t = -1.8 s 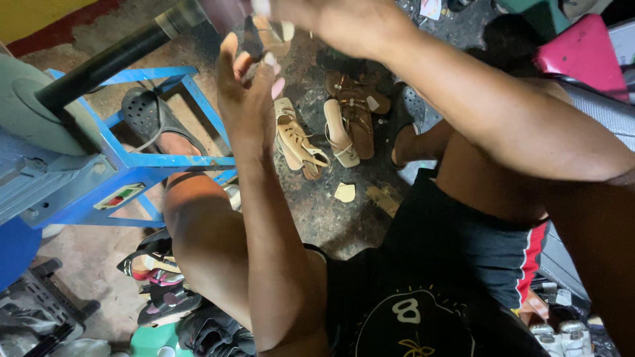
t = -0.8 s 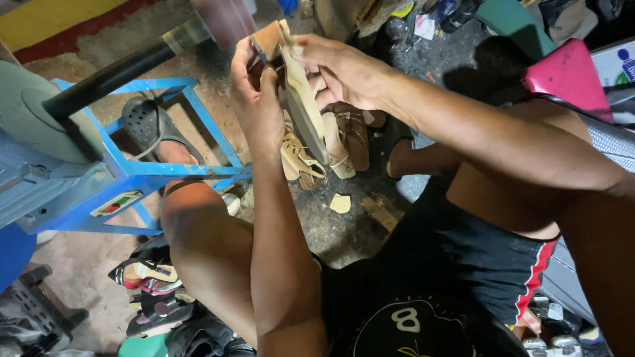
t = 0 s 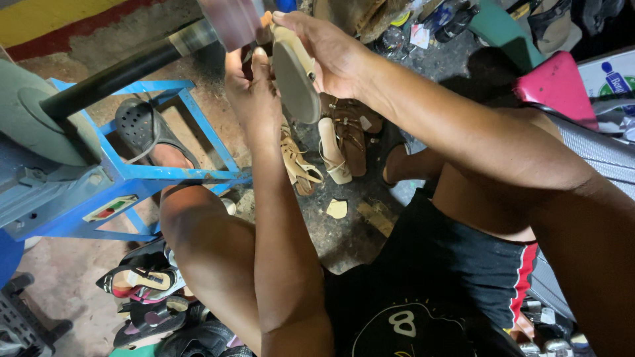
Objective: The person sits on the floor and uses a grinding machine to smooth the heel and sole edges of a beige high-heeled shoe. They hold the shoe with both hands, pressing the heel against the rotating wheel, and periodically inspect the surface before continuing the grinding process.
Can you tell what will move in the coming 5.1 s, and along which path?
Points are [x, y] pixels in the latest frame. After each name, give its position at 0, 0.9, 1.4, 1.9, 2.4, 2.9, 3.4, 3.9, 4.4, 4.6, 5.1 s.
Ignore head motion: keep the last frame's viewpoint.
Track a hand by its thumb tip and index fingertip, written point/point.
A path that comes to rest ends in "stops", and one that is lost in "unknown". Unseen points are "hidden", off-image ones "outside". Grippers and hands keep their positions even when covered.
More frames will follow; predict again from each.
beige block-heeled shoe: [292, 67] [304, 71] [300, 65] [306, 70] [317, 82] [315, 78] [300, 69] [303, 67] [314, 74] [314, 80] [318, 91]
left hand: [258, 49]/[251, 34] [262, 53]/[255, 42] [258, 48]/[254, 38] [260, 52]/[252, 41] [274, 64]/[260, 39] [273, 59]/[261, 37] [258, 49]/[249, 32] [263, 46]/[248, 28] [270, 55]/[263, 45] [270, 60]/[260, 46] [278, 74]/[254, 41]
right hand: [282, 15]/[269, 36] [288, 20]/[279, 39] [286, 13]/[271, 38] [288, 19]/[275, 45] [305, 34]/[287, 58] [297, 31]/[284, 57] [278, 16]/[266, 41] [281, 12]/[270, 45] [295, 26]/[284, 45] [297, 34]/[289, 45] [303, 54]/[283, 49]

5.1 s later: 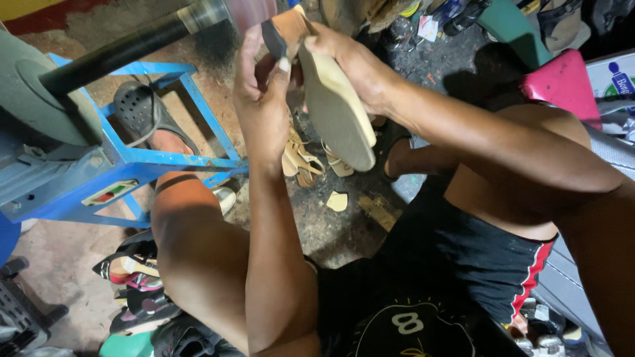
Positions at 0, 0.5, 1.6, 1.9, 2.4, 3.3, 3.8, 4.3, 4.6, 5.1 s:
beige block-heeled shoe: [325, 85] [328, 95] [316, 95] [313, 92] [312, 92] [361, 101] [344, 94] [333, 93] [317, 79] [312, 67]
left hand: [284, 65]/[260, 28] [295, 66]/[256, 30] [277, 49]/[272, 38] [282, 52]/[274, 34] [273, 49]/[273, 37] [313, 71]/[310, 54] [301, 58]/[292, 41] [297, 62]/[283, 50] [264, 48]/[266, 31] [260, 40]/[273, 34]
right hand: [312, 45]/[290, 39] [308, 60]/[294, 42] [288, 39]/[280, 34] [293, 46]/[286, 31] [287, 33]/[280, 38] [351, 33]/[319, 73] [335, 33]/[310, 67] [318, 44]/[313, 25] [296, 19]/[285, 15] [294, 1]/[283, 9]

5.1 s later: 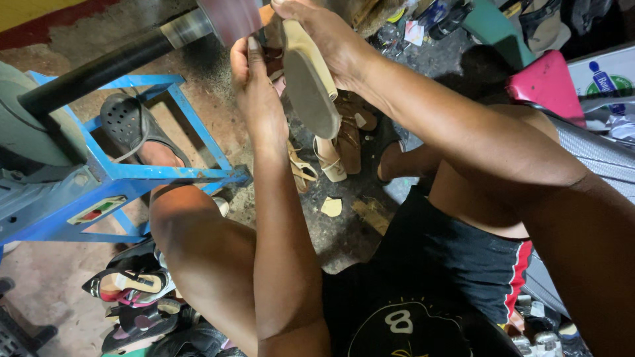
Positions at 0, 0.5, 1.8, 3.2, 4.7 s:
beige block-heeled shoe: [303, 69] [294, 68] [312, 92] [298, 79] [313, 92]
left hand: [249, 44]/[262, 38] [247, 45]/[257, 41] [263, 51]/[257, 36] [245, 50]/[252, 40] [275, 59]/[259, 39]
right hand: [281, 4]/[271, 13] [274, 3]/[264, 21] [291, 33]/[279, 32] [276, 15]/[269, 27] [283, 41]/[281, 48]

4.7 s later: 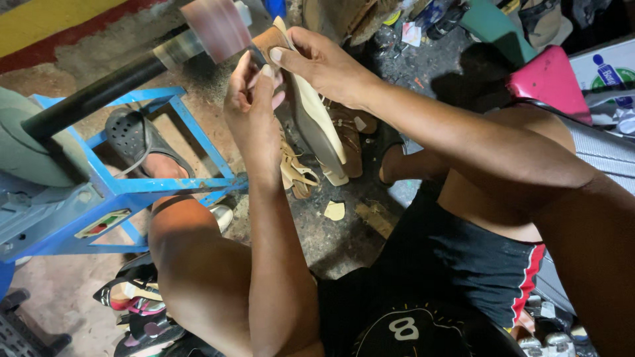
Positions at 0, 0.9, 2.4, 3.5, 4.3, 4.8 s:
beige block-heeled shoe: [306, 103] [295, 104] [288, 102] [280, 69] [281, 75] [281, 66]
left hand: [266, 72]/[250, 52] [255, 75]/[244, 55] [256, 71]/[243, 54] [256, 77]/[244, 54] [250, 74]/[246, 53] [257, 78]/[243, 50]
right hand: [273, 55]/[272, 61] [266, 60]/[266, 62] [256, 59]/[260, 48] [264, 73]/[257, 36] [262, 71]/[258, 40] [268, 75]/[261, 35]

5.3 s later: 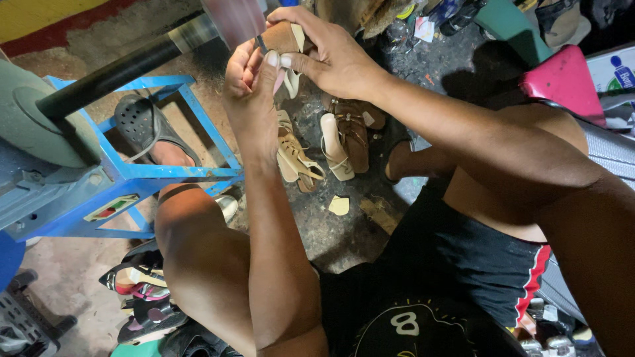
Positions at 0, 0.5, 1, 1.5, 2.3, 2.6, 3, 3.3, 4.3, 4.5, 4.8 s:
beige block-heeled shoe: [289, 46] [287, 46] [285, 41] [284, 39] [276, 33] [276, 34] [281, 40] [283, 37] [276, 32] [279, 36] [281, 38]
left hand: [271, 58]/[255, 38] [272, 59]/[260, 40] [277, 65]/[256, 46] [288, 72]/[261, 41] [265, 50]/[269, 39] [264, 52]/[266, 40] [271, 62]/[263, 42] [279, 74]/[262, 39] [266, 48]/[267, 38] [272, 59]/[266, 43] [276, 67]/[261, 40]
right hand: [278, 63]/[272, 21] [278, 64]/[273, 23] [285, 68]/[274, 17] [289, 28]/[282, 50] [272, 11]/[277, 48] [273, 15]/[277, 50] [280, 27]/[275, 32] [281, 28]/[272, 17] [275, 14]/[266, 26] [280, 19]/[267, 20] [286, 26]/[273, 14]

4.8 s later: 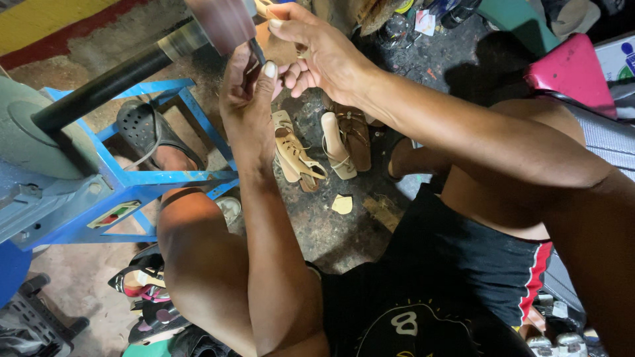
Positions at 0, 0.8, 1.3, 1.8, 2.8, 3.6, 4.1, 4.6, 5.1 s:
beige block-heeled shoe: [274, 38] [271, 29] [272, 33] [269, 31] [278, 39] [314, 42] [349, 21] [388, 1] outside
left hand: [270, 68]/[254, 41] [262, 50]/[263, 34] [264, 61]/[253, 37] [256, 52]/[257, 37] [279, 73]/[260, 41] [286, 59]/[286, 53] [324, 54]/[319, 53] [229, 68]/[282, 57] [423, 119]/[407, 74]
right hand: [277, 26]/[265, 14] [274, 15]/[262, 10] [276, 24]/[263, 9] [270, 16]/[255, 9] [291, 35]/[274, 12] [329, 73]/[319, 17] [364, 74]/outside [404, 80]/outside [459, 98]/outside

